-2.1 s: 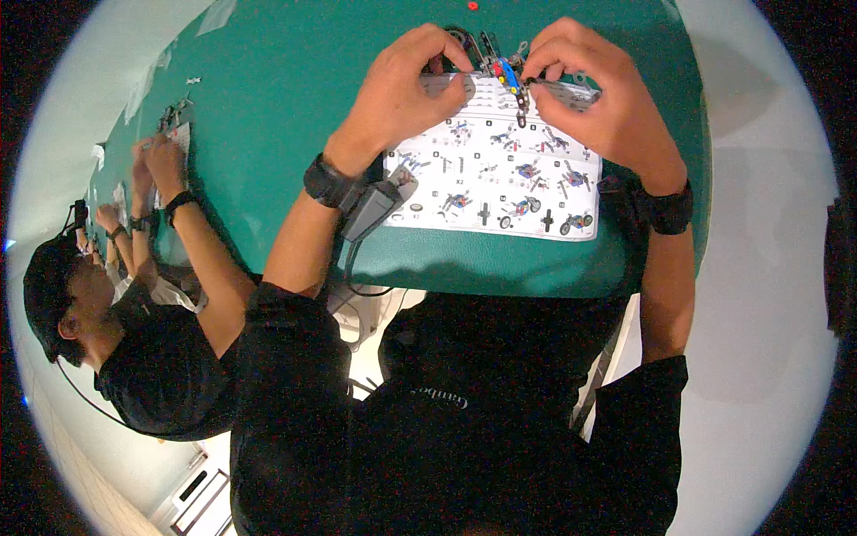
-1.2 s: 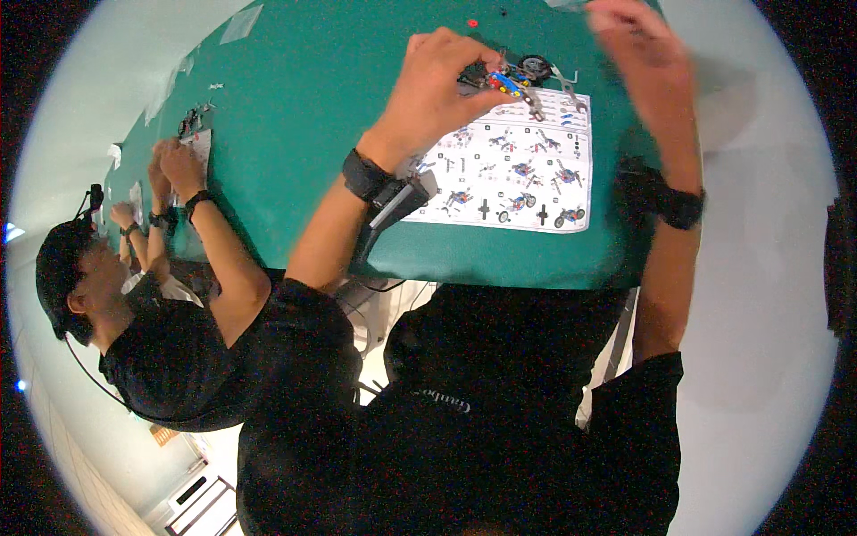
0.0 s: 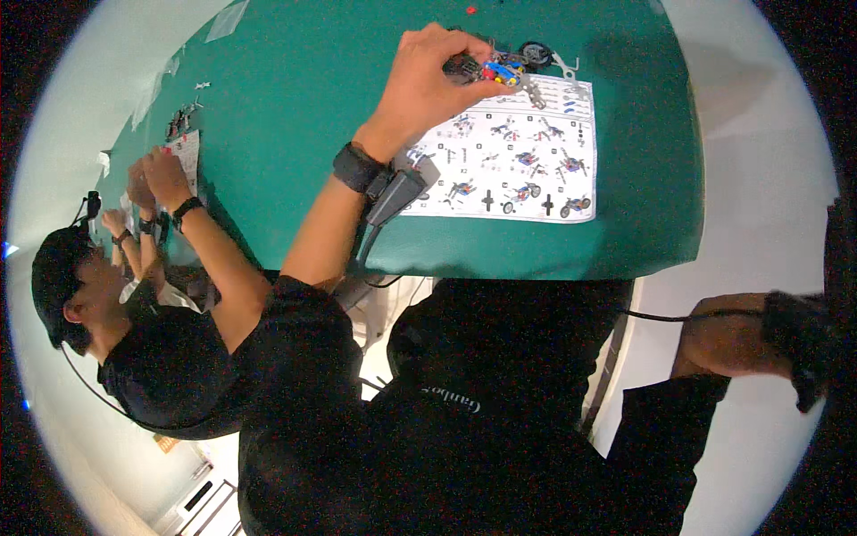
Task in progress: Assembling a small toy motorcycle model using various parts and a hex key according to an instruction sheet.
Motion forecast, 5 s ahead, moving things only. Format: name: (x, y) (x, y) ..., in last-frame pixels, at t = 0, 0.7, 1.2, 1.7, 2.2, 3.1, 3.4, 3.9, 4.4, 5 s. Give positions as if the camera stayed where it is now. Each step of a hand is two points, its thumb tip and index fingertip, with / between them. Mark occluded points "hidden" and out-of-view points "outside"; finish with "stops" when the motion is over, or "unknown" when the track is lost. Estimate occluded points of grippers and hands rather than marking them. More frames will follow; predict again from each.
toy motorcycle frame assembly: (503, 72) (500, 74) (515, 85) (509, 79) (509, 79) (509, 79) (510, 85) (467, 26) (493, 35) (508, 37)
left hand: (503, 89)/(482, 57) (499, 94)/(483, 58) (511, 109)/(501, 69) (258, 53)/(312, 22) (378, 20)/(390, 5) (510, 70)/(503, 34) (521, 99)/(527, 60) (489, 33)/(480, 28) (467, 16)/(514, 28) (487, 25)/(519, 25)
right hand: (722, 106)/(707, 93) (659, 429)/(617, 405) unknown

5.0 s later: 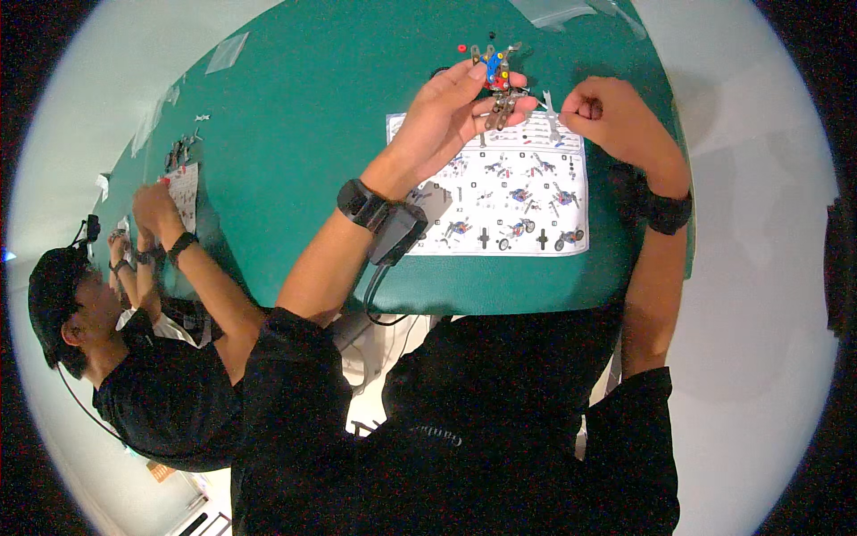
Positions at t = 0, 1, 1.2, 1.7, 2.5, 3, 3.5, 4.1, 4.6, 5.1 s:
toy motorcycle frame assembly: (497, 75) (500, 76) (491, 69) (461, 64) (461, 71) (468, 78) stops
silver hex key: (552, 113) (554, 98) (550, 86) (526, 45) (499, 75) (500, 83) (486, 81) stops
left hand: (477, 63)/(507, 61) (485, 74)/(512, 68) (474, 66)/(504, 60) (462, 79)/(466, 39) (471, 99)/(464, 66) (476, 103)/(472, 72) (471, 102)/(460, 64) (470, 96)/(450, 44) (474, 104)/(460, 60) (468, 92)/(461, 53)
right hand: (569, 119)/(576, 115) (559, 102)/(580, 103) (561, 95)/(574, 93) (552, 59)/(540, 52) (524, 88)/(521, 82) (521, 100)/(517, 89) (514, 84)/(504, 81) (513, 90)/(516, 101) (507, 95)/(521, 108) (509, 92)/(515, 94)

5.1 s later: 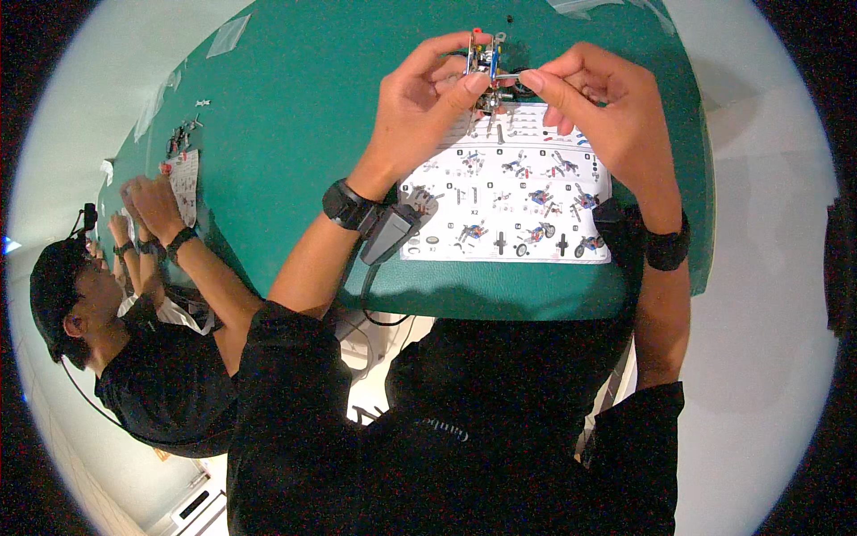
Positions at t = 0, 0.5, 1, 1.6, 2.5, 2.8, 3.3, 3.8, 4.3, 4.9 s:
left hand: (487, 81)/(480, 37) (480, 76)/(476, 36) (475, 73)/(473, 38) (471, 68)/(476, 39) (479, 75)/(475, 40) (481, 77)/(478, 39) (477, 73)/(475, 38) (476, 74)/(472, 39) (477, 75)/(473, 39) (485, 78)/(480, 42)
right hand: (534, 83)/(540, 86) (538, 73)/(540, 92) (550, 67)/(539, 45) (550, 61)/(540, 60) (550, 77)/(544, 77) (537, 84)/(536, 56) (549, 69)/(539, 83) (560, 54)/(532, 61) (542, 84)/(536, 69) (545, 92)/(552, 84)

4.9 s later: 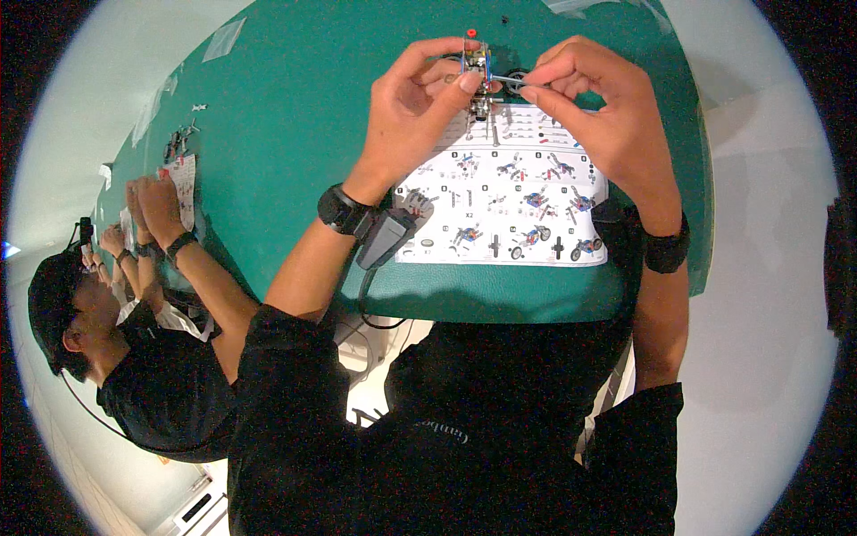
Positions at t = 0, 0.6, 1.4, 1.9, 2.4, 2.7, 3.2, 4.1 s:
toy motorcycle frame assembly: (477, 71) (479, 75) (496, 89) (493, 87) (488, 87) (489, 87) (491, 80) (490, 89)
silver hex key: (514, 82) (508, 90) (522, 104) (518, 99) (513, 93) hidden hidden hidden
left hand: (476, 81)/(471, 44) (477, 87)/(472, 50) (489, 104)/(490, 66) (488, 101)/(487, 62) (488, 96)/(486, 61) (488, 96)/(486, 60) (490, 100)/(491, 56) (478, 106)/(500, 61)
right hand: (536, 95)/(544, 86) (531, 101)/(533, 89) (531, 116)/(550, 107) (523, 104)/(527, 96) (522, 100)/(526, 95) (529, 116)/(538, 110) (523, 98)/(528, 97) (511, 113)/(512, 112)

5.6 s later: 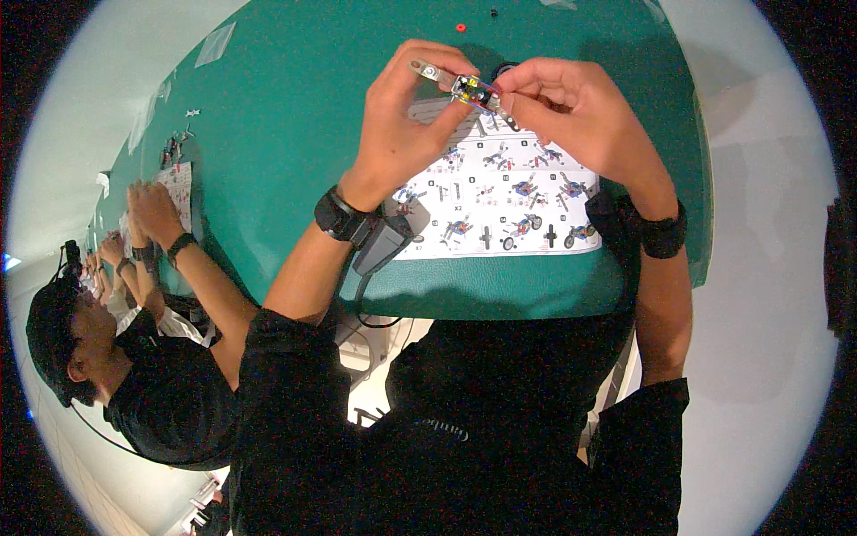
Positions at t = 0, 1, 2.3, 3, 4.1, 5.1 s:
toy motorcycle frame assembly: (470, 91) (472, 92) (470, 83) (467, 78) (455, 73) (461, 79)
silver hex key: hidden (562, 111) (547, 103) (548, 100) (509, 72) (540, 105)
right hand: (508, 104)/(502, 98) (502, 108)/(504, 93) (511, 95)/(510, 75) (517, 81)/(509, 65) (501, 77)/(500, 52) (507, 97)/(507, 75)

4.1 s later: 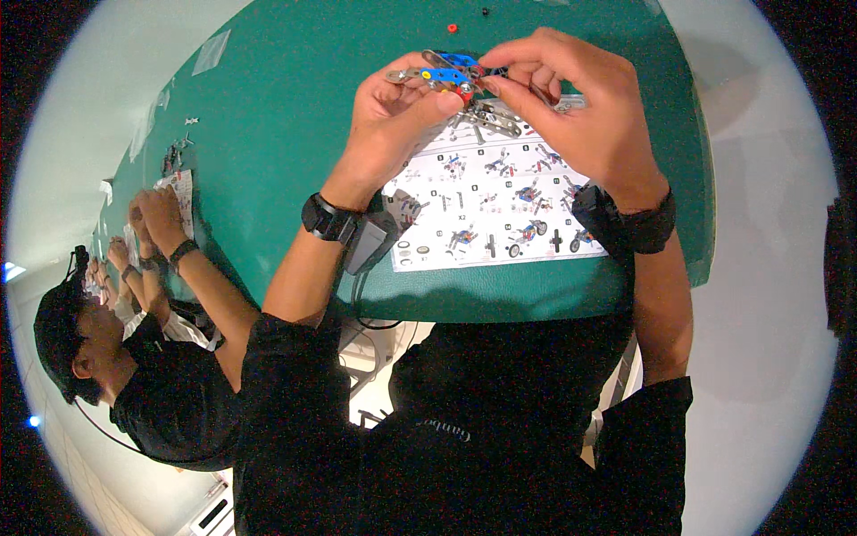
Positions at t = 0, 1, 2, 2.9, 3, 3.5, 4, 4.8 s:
toy motorcycle frame assembly: (450, 78) (456, 83) (456, 83) (454, 99) (456, 98) (462, 99) (462, 81) (459, 72)
silver hex key: (503, 76) (537, 109) (535, 100) (555, 109) (553, 106) (550, 104) (538, 65) (501, 77)
left hand: (455, 97)/(457, 66) (455, 105)/(464, 77) (452, 110)/(465, 72) (454, 126)/(456, 80) (459, 126)/(455, 84) (469, 129)/(461, 93) (466, 102)/(456, 73) (459, 92)/(453, 57)
right hand: (496, 81)/(494, 55) (502, 102)/(501, 79) (497, 91)/(503, 73) (491, 98)/(499, 86) (485, 97)/(498, 87) (496, 104)/(495, 105) (523, 76)/(508, 64) (514, 87)/(509, 77)

